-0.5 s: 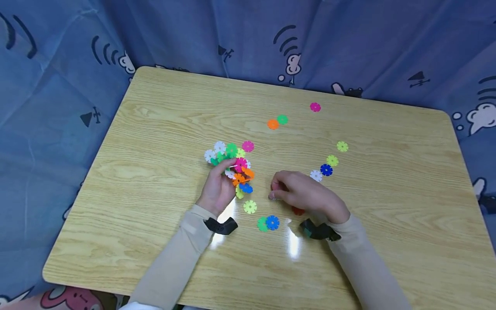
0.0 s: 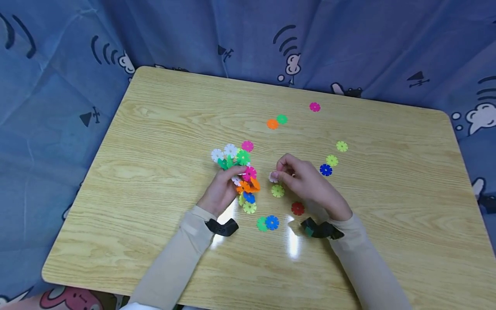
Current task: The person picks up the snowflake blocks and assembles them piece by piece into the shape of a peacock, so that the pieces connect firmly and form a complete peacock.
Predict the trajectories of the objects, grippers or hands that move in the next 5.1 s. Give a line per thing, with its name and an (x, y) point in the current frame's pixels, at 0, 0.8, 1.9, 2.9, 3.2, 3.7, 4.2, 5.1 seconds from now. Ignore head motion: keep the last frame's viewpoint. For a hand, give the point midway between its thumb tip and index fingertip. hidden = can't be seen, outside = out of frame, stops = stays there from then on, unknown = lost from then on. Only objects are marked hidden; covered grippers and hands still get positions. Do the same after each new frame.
white snowflake block: (273, 177) (262, 171) (257, 168) (262, 180) stops
lime yellow snowflake block: (277, 190) (277, 190) (277, 190) (273, 166) (268, 173) (265, 174) stops
left hand: (254, 166) (257, 168) (253, 164) (257, 170) (259, 172) (259, 173) (261, 174) (254, 163)
right hand: (282, 175) (273, 175) (284, 180) (281, 166) (275, 171) (271, 175) (271, 178) (268, 180)

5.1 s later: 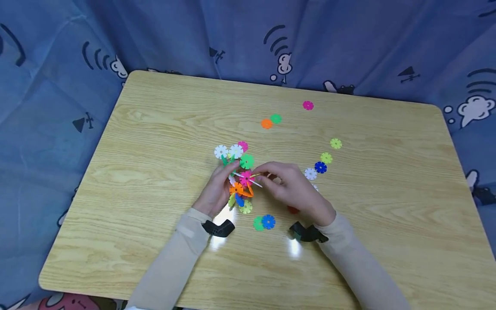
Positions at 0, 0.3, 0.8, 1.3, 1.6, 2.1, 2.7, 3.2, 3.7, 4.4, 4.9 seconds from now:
pink snowflake block: hidden hidden (299, 180) (287, 168) (278, 166) (265, 166) (261, 170) (259, 171) (257, 174) (256, 172) (254, 170)
right hand: (262, 179) (282, 168) (304, 178) (295, 168) (287, 163) (271, 169) (270, 172) (268, 173) (268, 177) (269, 176) (266, 171)

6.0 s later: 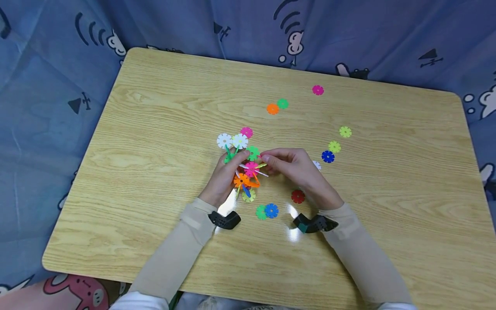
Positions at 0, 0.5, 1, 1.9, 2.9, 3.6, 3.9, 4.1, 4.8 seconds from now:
white snowflake block: (263, 174) (262, 175) (261, 175) (258, 181) (257, 179) (253, 162) (256, 171) (255, 178) (258, 188)
lime yellow snowflake block: (261, 166) (261, 166) (260, 167) (259, 173) (258, 169) (253, 154) (257, 161) (258, 169) (261, 179)
pink snowflake block: (260, 159) (260, 159) (259, 159) (258, 165) (259, 163) (253, 146) (257, 153) (258, 161) (262, 171)
white snowflake block: (315, 166) (315, 166) (315, 166) (315, 166) hidden (315, 165) (306, 162) (297, 160) (268, 158)
left hand: (258, 155) (258, 156) (258, 156) (260, 159) (254, 156) (245, 148) (252, 153) (256, 161) (261, 169)
right hand: (270, 157) (270, 158) (268, 159) (268, 164) (285, 156) (320, 164) (314, 162) (304, 158) (279, 161)

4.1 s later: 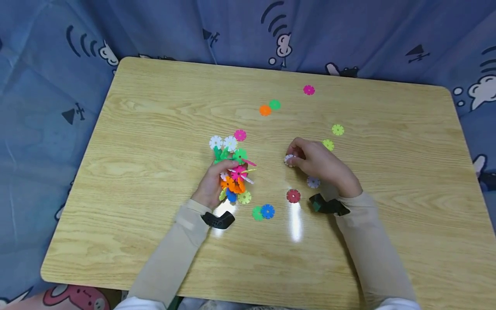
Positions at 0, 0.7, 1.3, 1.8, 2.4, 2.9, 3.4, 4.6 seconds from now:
white snowflake block: (248, 179) (251, 189) (251, 189) (250, 187) (249, 187) (253, 187) (251, 188) (248, 184)
lime yellow snowflake block: (250, 171) (254, 180) (255, 180) (253, 178) (252, 178) (257, 178) (255, 180) (252, 177)
pink snowflake block: (250, 162) (255, 172) (255, 172) (254, 173) (252, 173) (259, 167) (257, 170) (254, 166)
white snowflake block: (289, 159) (259, 159) (258, 160) (256, 161) (256, 163) (260, 160) (260, 161) (255, 157)
left hand: (249, 162) (254, 170) (255, 170) (253, 168) (255, 165) (255, 161) (252, 159) (241, 146)
right hand: (296, 158) (270, 161) (269, 162) (266, 163) (267, 164) (268, 160) (267, 163) (310, 142)

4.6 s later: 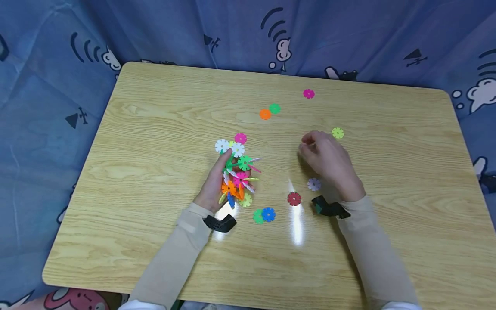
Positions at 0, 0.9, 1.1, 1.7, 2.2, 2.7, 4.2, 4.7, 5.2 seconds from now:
white snowflake block: (249, 187) (251, 189) (252, 190) (251, 192) (254, 195) (252, 198) (251, 196) stops
lime yellow snowflake block: (253, 179) (254, 180) (256, 182) (254, 184) (258, 188) (255, 191) (257, 189) (255, 187) (254, 185)
pink snowflake block: (255, 169) (255, 171) (258, 172) (256, 178) (260, 181) (259, 186) (259, 181) (259, 177) (258, 176)
white snowflake block: (256, 159) (258, 160) (260, 162) (261, 170) (265, 173) (265, 179) (263, 173) (260, 169) (260, 168)
dark blue snowflake block: hidden (319, 159) (315, 158) (271, 155) (262, 164) (261, 171) (260, 164) (257, 160) (257, 160)
left hand: (241, 149) (252, 162) (254, 163) (254, 168) (258, 169) (259, 170) (253, 162) (250, 162) (251, 158)
right hand: (310, 145) (323, 158) (318, 158) (281, 156) (272, 165) (271, 170) (278, 155) (327, 147) (317, 149)

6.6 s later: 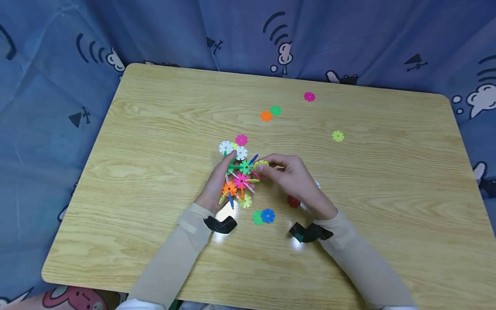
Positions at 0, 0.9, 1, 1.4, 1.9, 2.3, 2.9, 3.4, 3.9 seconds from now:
multicolored snowflake block assembly: (238, 174) (242, 178) (242, 179) (244, 179) (244, 181) (243, 180) (249, 189) stops
white snowflake block: (250, 188) (253, 193) (252, 196) (253, 197) (253, 199) (253, 198) (262, 205) (262, 208) (258, 208)
lime yellow snowflake block: (253, 181) (256, 186) (256, 189) (257, 190) (257, 192) (257, 192) (265, 198) (267, 201) (264, 202)
pink snowflake block: (256, 175) (260, 181) (259, 184) (260, 185) (260, 187) (260, 186) (267, 193) stops
white snowflake block: hidden (263, 173) (263, 177) (265, 177) (265, 181) (265, 179) (269, 183) (272, 186) (270, 187)
dark blue snowflake block: (253, 159) (260, 165) (261, 168) (263, 168) (264, 172) (263, 171) (265, 176) stops
lime yellow snowflake block: (261, 164) (271, 155) (268, 156) (264, 160) (261, 161) (260, 161) (260, 167) stops
left hand: (249, 156) (255, 160) (255, 161) (255, 161) (257, 166) (245, 150) (257, 166) stops
right hand: (266, 167) (276, 154) (275, 155) (273, 159) (272, 163) (273, 165) (269, 166) (273, 171) (272, 169)

